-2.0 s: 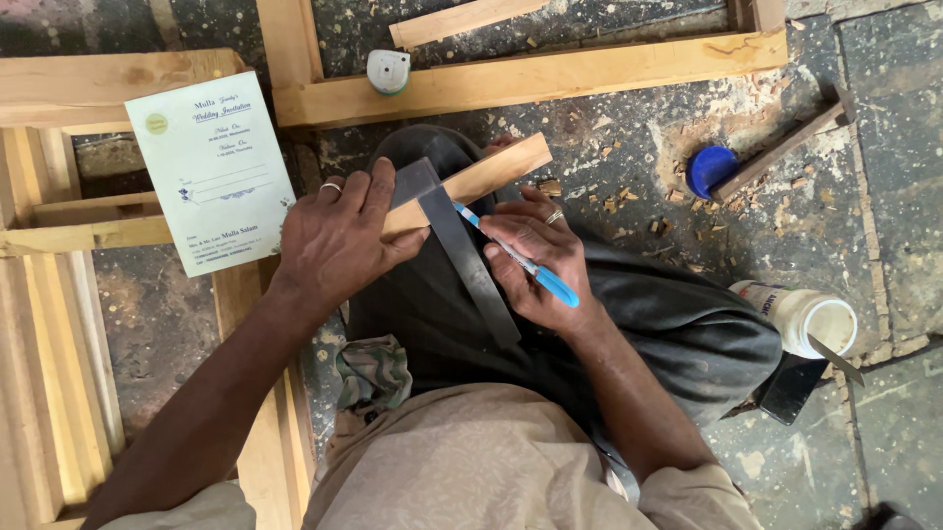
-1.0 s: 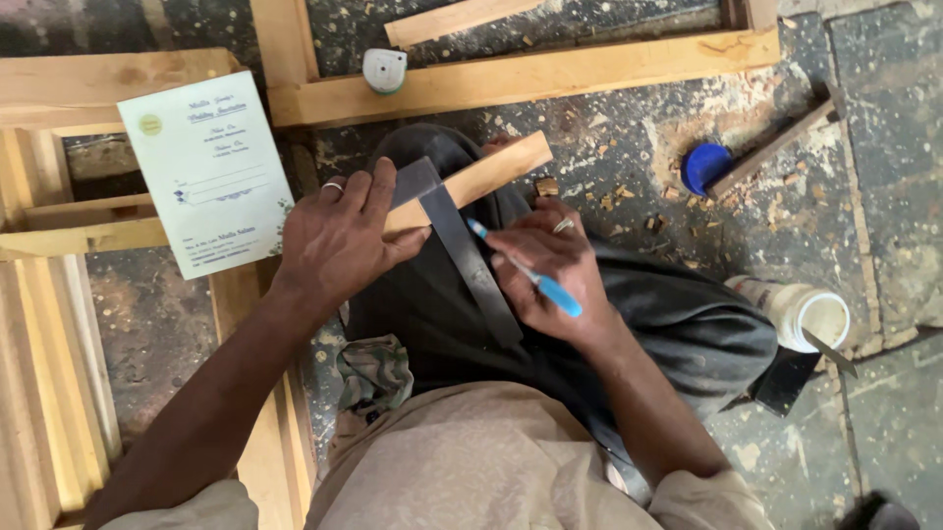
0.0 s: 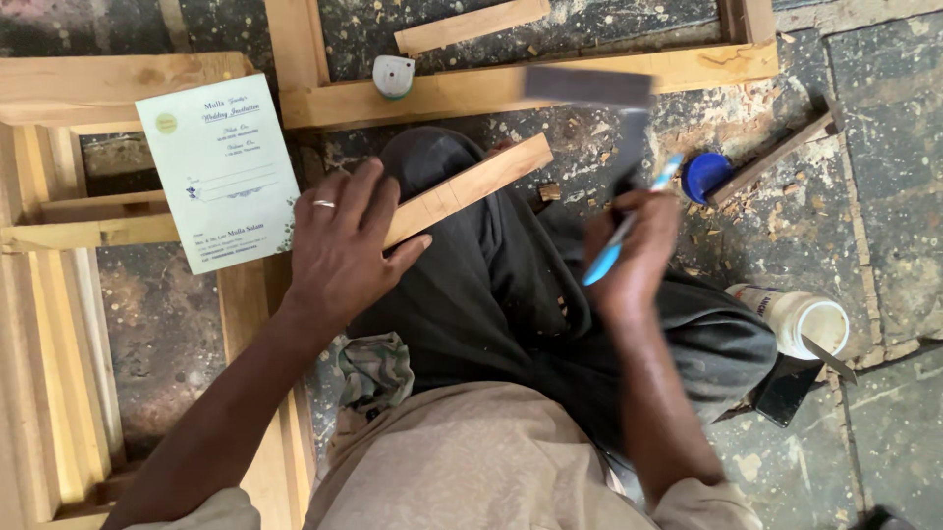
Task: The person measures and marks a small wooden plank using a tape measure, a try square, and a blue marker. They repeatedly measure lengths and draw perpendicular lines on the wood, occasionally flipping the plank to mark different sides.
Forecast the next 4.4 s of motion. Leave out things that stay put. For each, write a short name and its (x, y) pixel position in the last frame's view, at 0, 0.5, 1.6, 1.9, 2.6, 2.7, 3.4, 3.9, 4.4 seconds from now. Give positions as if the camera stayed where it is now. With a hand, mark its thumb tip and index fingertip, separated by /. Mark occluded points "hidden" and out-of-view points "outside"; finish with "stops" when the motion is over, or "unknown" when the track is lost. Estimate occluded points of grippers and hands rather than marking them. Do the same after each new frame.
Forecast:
blue and white marker: (631, 221) (623, 241) (631, 233) (641, 226) (641, 204) (632, 204) (630, 204) stops
metal try square: (631, 132) (623, 205) (619, 207) (624, 204) (627, 175) stops
small wooden plank: (457, 191) (514, 61) (580, 44) stops
small wooden plank: (471, 25) (471, 25) outside (603, 54) (658, 50) (658, 52) (662, 86) (664, 79) (641, 23)
left hand: (421, 243)/(392, 190) (458, 115)/(437, 64) (493, 30)/(481, 3) (600, 83)/(601, 35) (633, 39)/(652, 83) (632, 41)/(652, 85) (639, 73)/(650, 113) (635, 114)/(622, 85) (618, 34)/(643, 54)
right hand: (645, 204)/(621, 211) (627, 240)/(629, 225) (615, 226)/(631, 224) (625, 211)/(640, 211) (632, 183)/(620, 183) (621, 185)/(612, 185) (613, 185)/(609, 186) (613, 189)/(613, 186) (606, 194)/(612, 188)

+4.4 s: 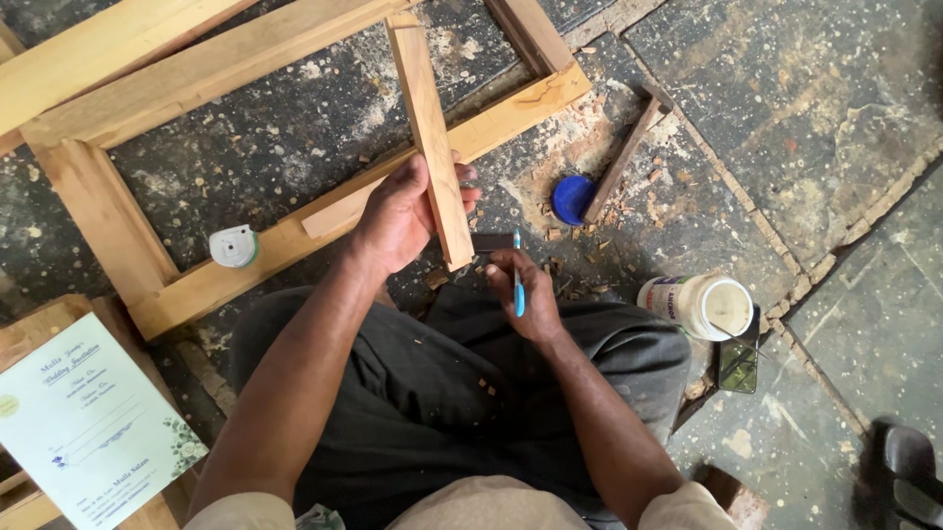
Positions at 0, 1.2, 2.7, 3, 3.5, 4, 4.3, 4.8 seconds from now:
blue and white marker: (517, 275) (516, 277) (515, 281) (515, 281) (528, 270) (590, 168) (592, 186) (584, 190)
metal try square: (502, 246) (498, 249) (497, 248) (497, 248) (494, 247) (537, 289) stops
small wooden plank: (361, 202) (361, 202) (372, 178) (372, 176) (450, 158) (561, 192) (574, 191) (568, 205)
small wooden plank: (430, 141) (415, 199) (391, 189) (390, 190) (422, 168) (484, 226) (492, 233) (489, 241)
left hand: (412, 161)/(452, 156) (420, 214)/(398, 194) (383, 205)/(371, 196) (400, 215)/(348, 153) (432, 174)/(441, 173) (457, 223)/(516, 237) (469, 231)/(527, 245) (471, 239)/(521, 252)
right hand: (491, 270)/(495, 260) (490, 273)/(494, 261) (488, 277)/(494, 263) (487, 277)/(493, 263) (503, 261)/(502, 255) (542, 178)/(552, 139) (541, 200)/(555, 167) (533, 208)/(545, 187)

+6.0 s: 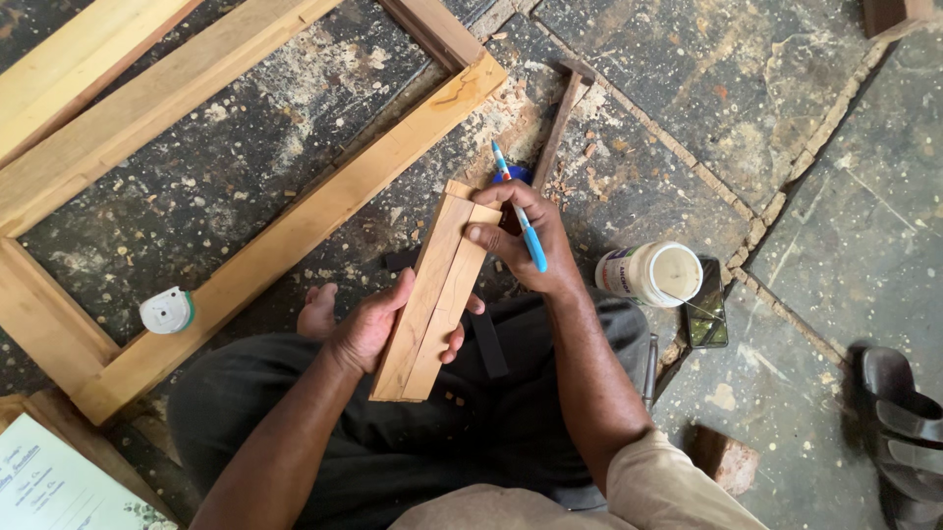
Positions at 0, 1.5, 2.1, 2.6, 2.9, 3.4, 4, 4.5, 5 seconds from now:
blue and white marker: (519, 206) (443, 312) (435, 335) (532, 198) (517, 201) (454, 308) (430, 318) (429, 325) (427, 327)
small wooden plank: (451, 299) (334, 228) (351, 222) (439, 286) (444, 295) (328, 220) (338, 221) stops
small wooden plank: (420, 293) (302, 246) (321, 235) (401, 283) (407, 289) (298, 238) (308, 239) stops
left hand: (400, 267)/(470, 281) (254, 222)/(320, 188) (283, 218)/(357, 193) (360, 275)/(454, 263) (369, 285)/(460, 274) (257, 219)/(327, 189) (254, 219)/(326, 183) (260, 221)/(331, 187) (257, 224)/(331, 191)
right hand: (468, 232)/(476, 210) (392, 336)/(402, 320) (408, 344)/(398, 345) (456, 224)/(477, 172) (448, 229)/(456, 188) (405, 325)/(407, 307) (402, 340)/(390, 327) stops

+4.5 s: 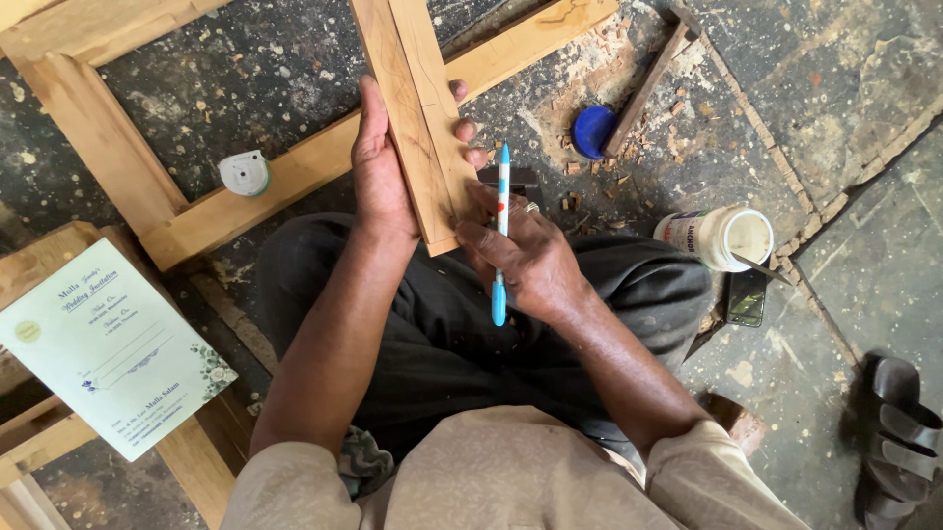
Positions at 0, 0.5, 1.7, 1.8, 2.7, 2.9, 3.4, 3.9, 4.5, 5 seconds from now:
blue and white marker: (501, 236) (497, 238) (508, 255) (508, 251) (514, 277) (511, 280) (505, 281) (606, 208) (567, 83) (520, 191)
small wooden plank: (438, 107) (432, 108) (444, 128) (444, 123) (504, 168) (485, 162) (482, 164) (465, 91) (500, 89) (425, 194)
small wooden plank: (404, 118) (398, 118) (404, 137) (403, 132) (457, 167) (438, 160) (435, 161) (475, 103) (494, 122) (426, 230)
left hand: (355, 85)/(434, 66) (351, 89)/(433, 70) (354, 86)/(442, 73) (354, 87)/(448, 79) (416, 185)/(533, 191) (398, 176)/(514, 170) (389, 174)/(510, 163) (476, 100)/(476, 39) (501, 155)/(495, 44) (413, 258)/(396, 167)
right hand: (471, 248)/(464, 228) (470, 250)/(461, 229) (450, 265)/(467, 239) (453, 262)/(471, 238) (461, 270)/(485, 259) (458, 273)/(479, 264) (455, 272)/(471, 262) (556, 189)/(575, 181) (565, 114)/(546, 41) (516, 222)/(498, 167)

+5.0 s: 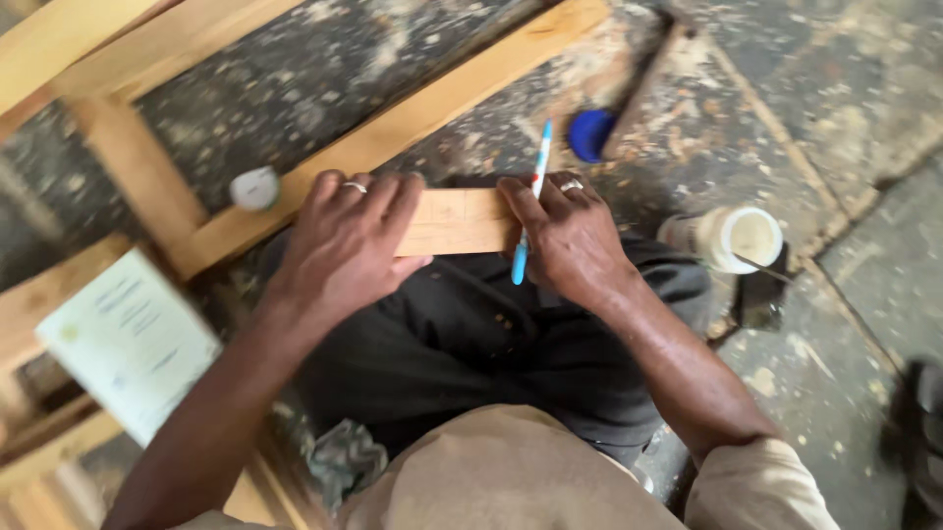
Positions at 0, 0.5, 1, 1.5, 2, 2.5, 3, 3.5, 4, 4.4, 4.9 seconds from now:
blue and white marker: (532, 203) (398, 256) (432, 307) (438, 301) (429, 306) (428, 308) (428, 307) (406, 320) (402, 320) (404, 320) (439, 303)
small wooden plank: (439, 205) (307, 300) (316, 294) (320, 295) (322, 297) (324, 298) (322, 299) (316, 301) stops
small wooden plank: (439, 238) (327, 322) (337, 320) (339, 321) (342, 323) (344, 324) (341, 325) stops
left hand: (426, 265)/(412, 178) (319, 356)/(268, 293) (319, 358)/(274, 291) stops
right hand: (528, 234)/(510, 180) (414, 295)/(368, 245) (400, 313)/(391, 281) (394, 308)/(391, 300) (383, 312)/(378, 305) (383, 311)/(378, 307) (384, 311)/(379, 307) (361, 328)/(356, 321) (357, 327)/(352, 320) (358, 328)/(355, 320) (397, 292)/(390, 287)

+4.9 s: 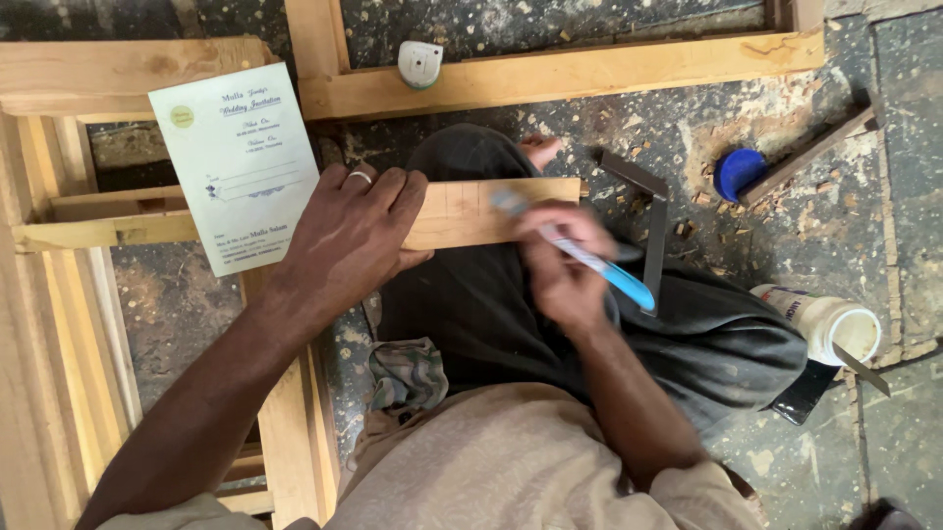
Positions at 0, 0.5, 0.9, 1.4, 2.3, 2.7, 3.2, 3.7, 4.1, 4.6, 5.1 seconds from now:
blue and white marker: (578, 252) (651, 252) (796, 278) (734, 248) (672, 234) (464, 253) (539, 205) (547, 205) (547, 211) (534, 247) (517, 247)
metal try square: (657, 222) (657, 222) (657, 222) (657, 222) (674, 159) (448, 206) (449, 246) stops
small wooden plank: (458, 199) (512, 182) (603, 42) (586, 42) stops
small wooden plank: (457, 233) (499, 228) (675, 180) (619, 178) (457, 191) (471, 189) (468, 191) (473, 196) (473, 195) stops
left hand: (423, 259)/(413, 176) (458, 212)/(437, 156) (572, 61)/(566, 33) (579, 211)/(595, 139) (433, 236)/(407, 136) (405, 240)/(383, 146) (416, 242)/(404, 160) (414, 231)/(397, 157) (423, 242)/(395, 163) stops
right hand: (536, 223)/(533, 215) (597, 221)/(606, 214) (765, 233)/(773, 232) (700, 212)/(707, 208) (648, 231)/(674, 212) (448, 251)/(453, 232) (519, 193)/(513, 171) (533, 190)/(512, 162) (530, 191)/(521, 180) (489, 228)/(482, 205) (475, 229)/(473, 207)

